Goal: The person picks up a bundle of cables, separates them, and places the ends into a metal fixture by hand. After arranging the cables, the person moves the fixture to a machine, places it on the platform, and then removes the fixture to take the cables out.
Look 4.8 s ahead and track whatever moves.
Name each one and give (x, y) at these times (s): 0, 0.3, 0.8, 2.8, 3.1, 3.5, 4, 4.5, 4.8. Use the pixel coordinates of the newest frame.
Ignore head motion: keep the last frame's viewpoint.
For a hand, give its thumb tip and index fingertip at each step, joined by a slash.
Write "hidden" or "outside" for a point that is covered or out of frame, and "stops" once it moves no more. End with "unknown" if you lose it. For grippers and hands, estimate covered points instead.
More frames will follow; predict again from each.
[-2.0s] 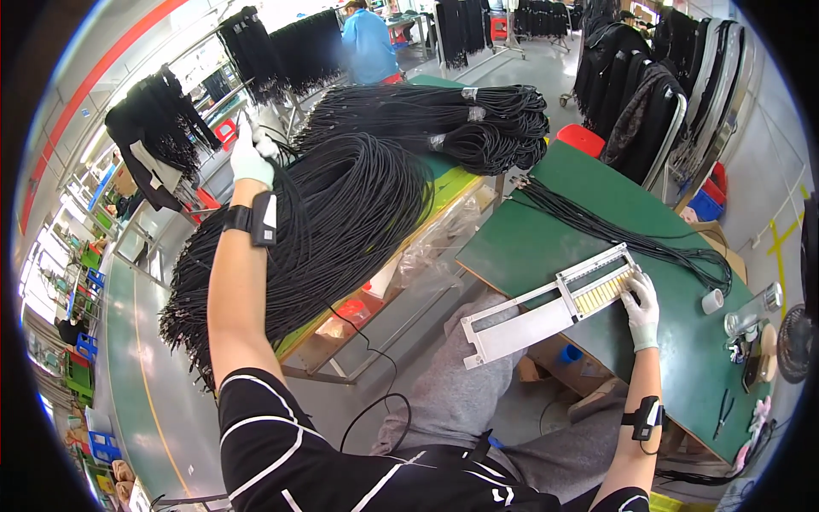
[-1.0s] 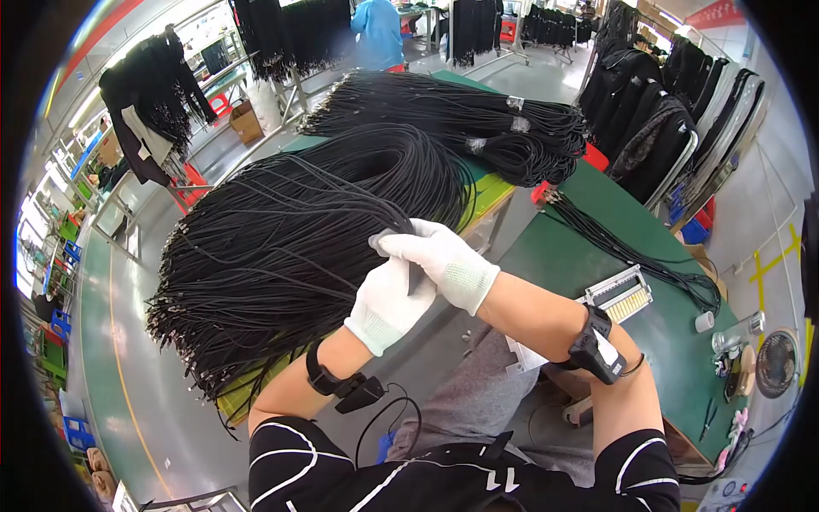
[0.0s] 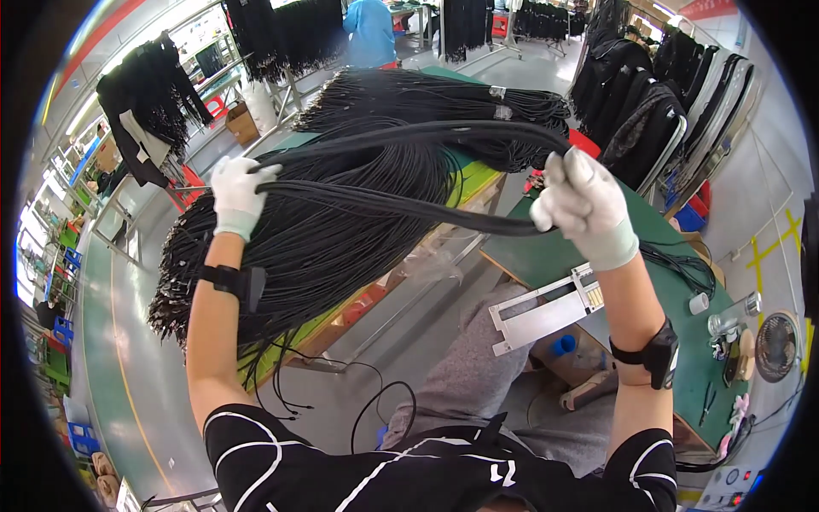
bundle of black cables: (416, 209) (413, 206) (434, 233) (670, 345) (655, 338) (633, 334) (667, 338) (663, 336) (658, 343)
slotted metal fixture: (567, 305) (567, 305) (567, 305) (567, 305) (567, 305) (553, 293) (600, 315) stops
left hand: (263, 186)/(276, 168) (214, 181)/(219, 174) (186, 141)/(191, 127) (600, 303)/(608, 292) (581, 293)/(598, 272) (525, 293)/(526, 277) (544, 305)/(552, 281) (601, 309)/(615, 300) (605, 310)/(616, 301)
right hand: (579, 151)/(548, 174) (616, 159)/(598, 179) (644, 223)/(630, 205) (725, 424)/(722, 423) (714, 410)/(718, 417) (718, 412)/(731, 422) (623, 348)/(635, 331) (653, 380)/(656, 365) (698, 406)/(703, 395)

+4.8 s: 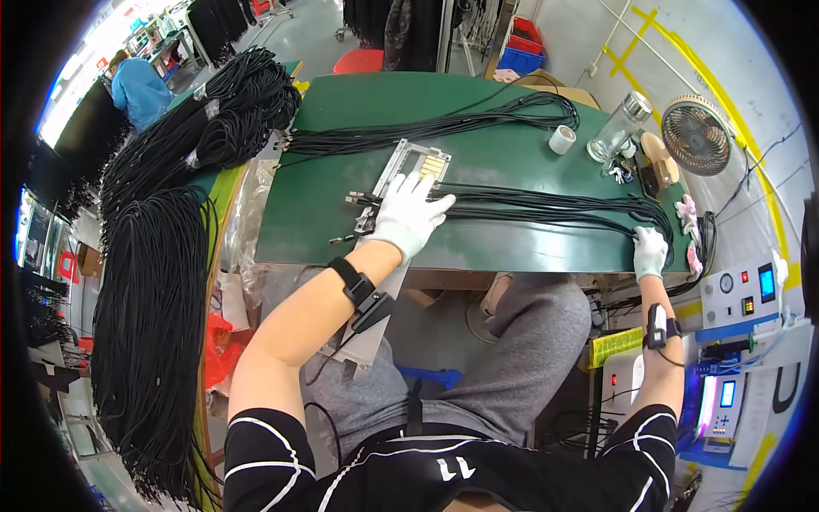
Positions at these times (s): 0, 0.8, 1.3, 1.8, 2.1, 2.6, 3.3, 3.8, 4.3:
slotted metal fixture: (397, 260) (390, 244) (401, 244) stops
left hand: (441, 218)/(449, 199) (390, 206)/(372, 167) (411, 246)/(378, 179) (394, 210)/(372, 174) (384, 207)/(379, 200) (405, 227)/(397, 225) (377, 217)/(373, 215) stops
right hand: (634, 240)/(632, 226) (452, 225)/(455, 174) (449, 225)/(452, 182) (451, 210)/(455, 192) (451, 213)/(454, 206) (417, 248)/(417, 230) (445, 237)/(447, 233) stops

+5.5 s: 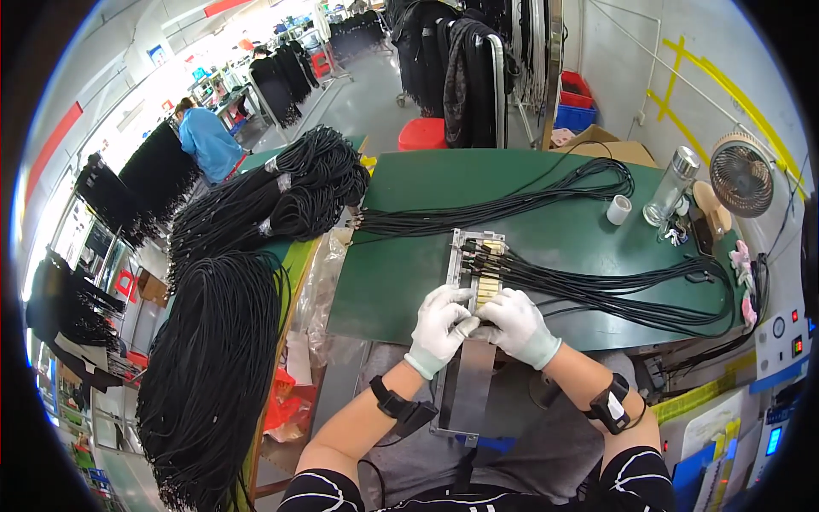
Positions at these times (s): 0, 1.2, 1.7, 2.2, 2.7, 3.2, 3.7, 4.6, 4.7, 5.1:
left hand: (474, 318)/(464, 315) (475, 318)/(473, 308) (464, 308)/(455, 301) (450, 302)/(446, 301) (445, 295)/(441, 292) (452, 298)/(451, 294) (484, 322)/(483, 305) (450, 292)/(440, 295) (449, 289)/(440, 290) unknown
right hand: (477, 329)/(485, 319) (502, 317)/(504, 310) (518, 292)/(521, 284) (503, 308)/(507, 302) (516, 307)/(517, 302) (512, 309)/(514, 305) (517, 276)/(520, 270) (496, 313)/(496, 303) (503, 300)/(502, 293) (508, 300)/(506, 294)

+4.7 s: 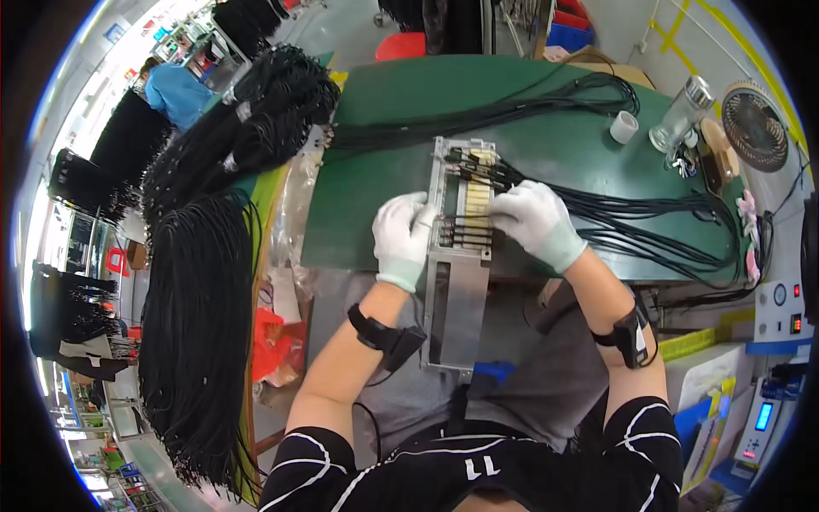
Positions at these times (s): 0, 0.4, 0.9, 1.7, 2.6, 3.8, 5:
bundle of black cables: (599, 215) (599, 221) (600, 217) (622, 219) (608, 217) (606, 203) (608, 213)
right hand: (495, 222)/(494, 214) (502, 222)/(499, 215) (496, 222)/(494, 214) (501, 209)/(504, 202) (509, 211)/(512, 210) (506, 189)/(507, 182) (501, 209)/(504, 200)

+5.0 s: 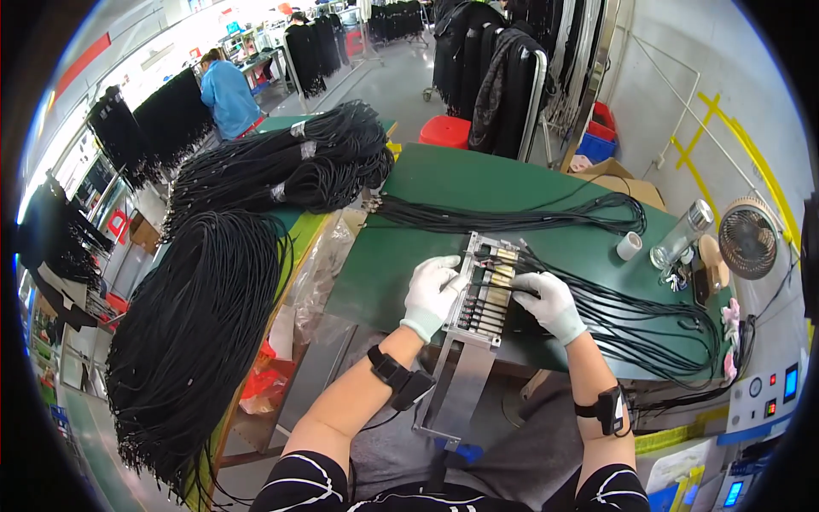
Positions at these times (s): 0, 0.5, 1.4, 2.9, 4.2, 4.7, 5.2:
left hand: (461, 281)/(456, 279) (457, 276)/(456, 271) (489, 306)/(490, 291) (467, 277)/(468, 267) (461, 274)/(464, 268) (483, 301)/(487, 287) (485, 285)/(478, 285)
right hand: (514, 297)/(518, 290) (513, 295)/(515, 291) (521, 280)/(526, 276) (488, 295)/(492, 283) (515, 293)/(517, 287) (529, 264)/(532, 263) (528, 293)/(532, 286)

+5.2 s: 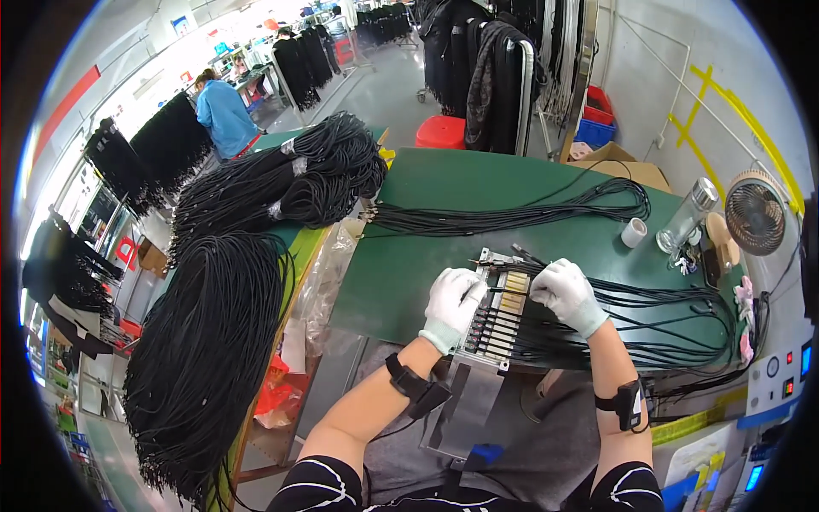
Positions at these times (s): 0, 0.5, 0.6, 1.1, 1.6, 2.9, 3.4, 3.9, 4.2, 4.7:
left hand: (487, 291)/(480, 291) (478, 289)/(474, 285) (475, 288)/(472, 284) (466, 279)/(470, 276) (494, 308)/(498, 293) (480, 284)/(475, 281) (493, 296)/(486, 294) (473, 284)/(471, 285) (467, 279)/(464, 277) (489, 296)/(489, 286)
right hand: (532, 295)/(535, 288) (527, 304)/(530, 298) (527, 305)/(529, 301) (528, 301)/(530, 297) (523, 311)/(524, 303) (534, 285)/(539, 278) (509, 308)/(513, 296) (521, 299)/(524, 292) (529, 298)/(531, 295) (527, 303)/(529, 298)

